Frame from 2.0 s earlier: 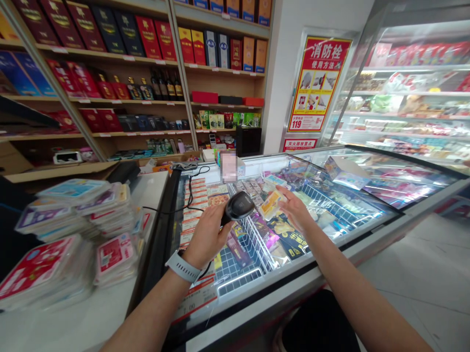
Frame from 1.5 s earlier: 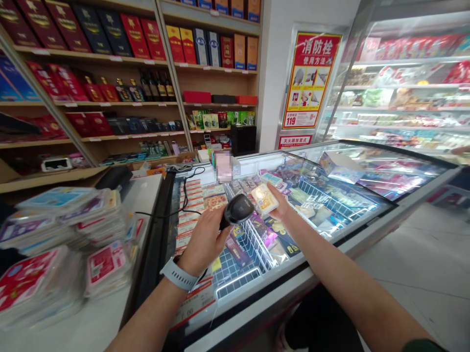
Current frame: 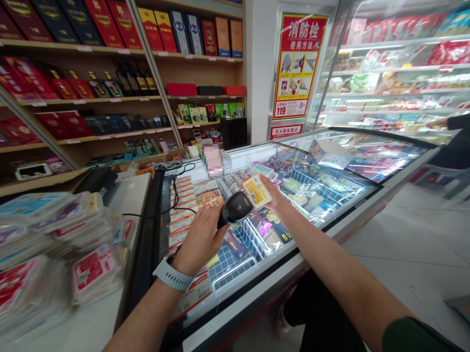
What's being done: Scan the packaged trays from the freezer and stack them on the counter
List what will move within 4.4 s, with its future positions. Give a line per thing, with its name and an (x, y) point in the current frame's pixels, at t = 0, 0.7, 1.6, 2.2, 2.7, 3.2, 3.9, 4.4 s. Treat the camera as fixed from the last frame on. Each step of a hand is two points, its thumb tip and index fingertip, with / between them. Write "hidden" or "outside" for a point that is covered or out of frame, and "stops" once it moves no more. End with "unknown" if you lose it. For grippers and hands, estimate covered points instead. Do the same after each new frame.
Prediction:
yellow-label packaged tray: (256, 191) (256, 192) (259, 189) (233, 173) (164, 223) (72, 291) (87, 274) (87, 274)
right hand: (261, 173)/(246, 180) (260, 174)/(246, 181) (263, 173)/(250, 178) (241, 174)/(240, 155) (89, 289)/(48, 308) (83, 292)/(69, 303) (111, 289)/(103, 283) (218, 221)/(209, 210)

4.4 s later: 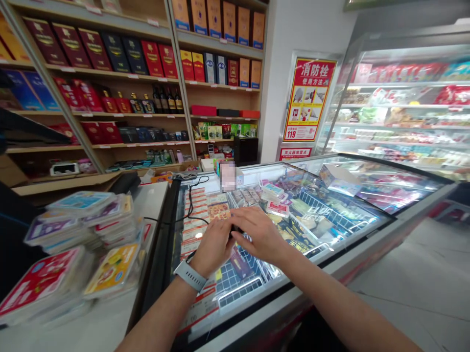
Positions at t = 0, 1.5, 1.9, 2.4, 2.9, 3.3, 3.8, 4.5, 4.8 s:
red-label packaged tray: (278, 207) (267, 213) (262, 214) (263, 217) (265, 218) (264, 212) (261, 212) (262, 210) (267, 198)
right hand: (236, 233)/(229, 222) (274, 219)/(278, 225) (276, 218)/(261, 203) (271, 225)/(265, 206) (270, 229)/(270, 213) (273, 220)/(270, 205) (273, 216)/(272, 210) (264, 220)/(270, 209) (270, 211)/(276, 196)

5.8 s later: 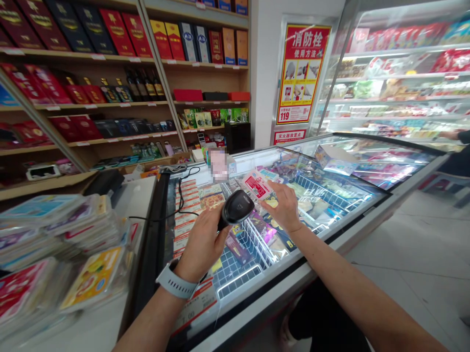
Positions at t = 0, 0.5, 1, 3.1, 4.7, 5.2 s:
red-label packaged tray: (256, 186) (255, 187) (255, 187) (131, 244) (83, 274) (84, 272)
right hand: (261, 201)/(267, 183) (259, 201)/(266, 183) (259, 202)/(267, 184) (110, 282)/(144, 241) (100, 286)/(105, 266) (129, 277)/(138, 256)

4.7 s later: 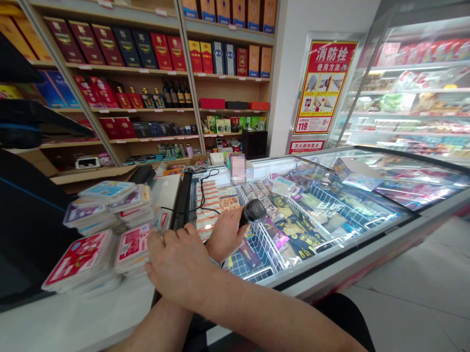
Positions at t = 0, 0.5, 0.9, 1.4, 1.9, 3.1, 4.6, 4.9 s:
blue-label packaged tray: (284, 184) (284, 184) (284, 184) (284, 184) (280, 181) (289, 193) (287, 191) (275, 202)
right hand: (151, 254)/(154, 241) (172, 251)/(178, 236) (221, 225)/(220, 208) (283, 188)/(291, 176) (281, 194)/(284, 177) (295, 198)/(300, 189) (287, 199)/(284, 190) (296, 197)/(294, 188)

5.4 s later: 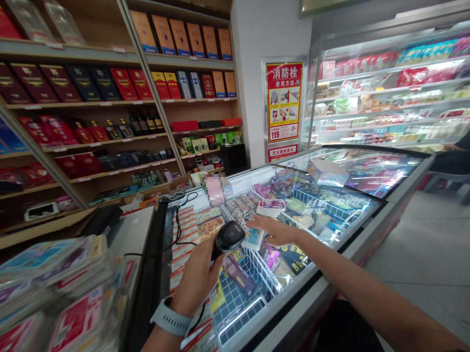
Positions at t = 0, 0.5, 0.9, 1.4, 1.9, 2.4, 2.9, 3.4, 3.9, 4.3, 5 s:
blue-label packaged tray: (253, 237) (258, 240) (256, 233) (254, 223) (245, 209) stops
right hand: (266, 239)/(247, 227) (271, 246)/(262, 230) (268, 238)/(266, 226) (265, 224)/(266, 222) (255, 215)/(258, 215) stops

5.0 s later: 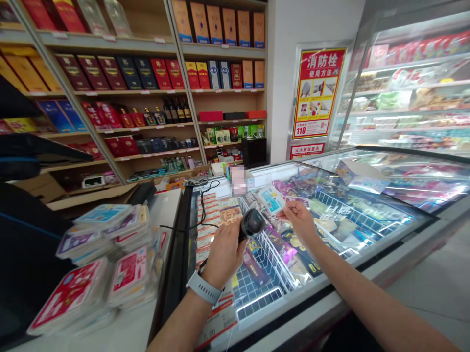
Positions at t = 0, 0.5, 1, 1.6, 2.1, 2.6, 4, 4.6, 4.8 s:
blue-label packaged tray: (270, 200) (254, 196) (146, 249) (132, 255) (124, 260) (126, 269) stops
purple-label packaged tray: (296, 201) (296, 201) (296, 201) (296, 201) (296, 201) (296, 201) (290, 207) (285, 211) (282, 217)
left hand: (245, 238)/(245, 220) (249, 242)/(246, 224) (243, 241)/(241, 231) (242, 239)/(238, 226) (244, 239)/(243, 223) (243, 239)/(246, 225) (246, 240)/(247, 222) stops
right hand: (283, 207)/(286, 207) (263, 210)/(268, 204) (145, 267)/(142, 273) (97, 301)/(100, 301) (101, 301)/(106, 298) (235, 227)/(230, 213) (303, 212)/(299, 207) (299, 210)/(297, 209) (294, 216)/(293, 214)

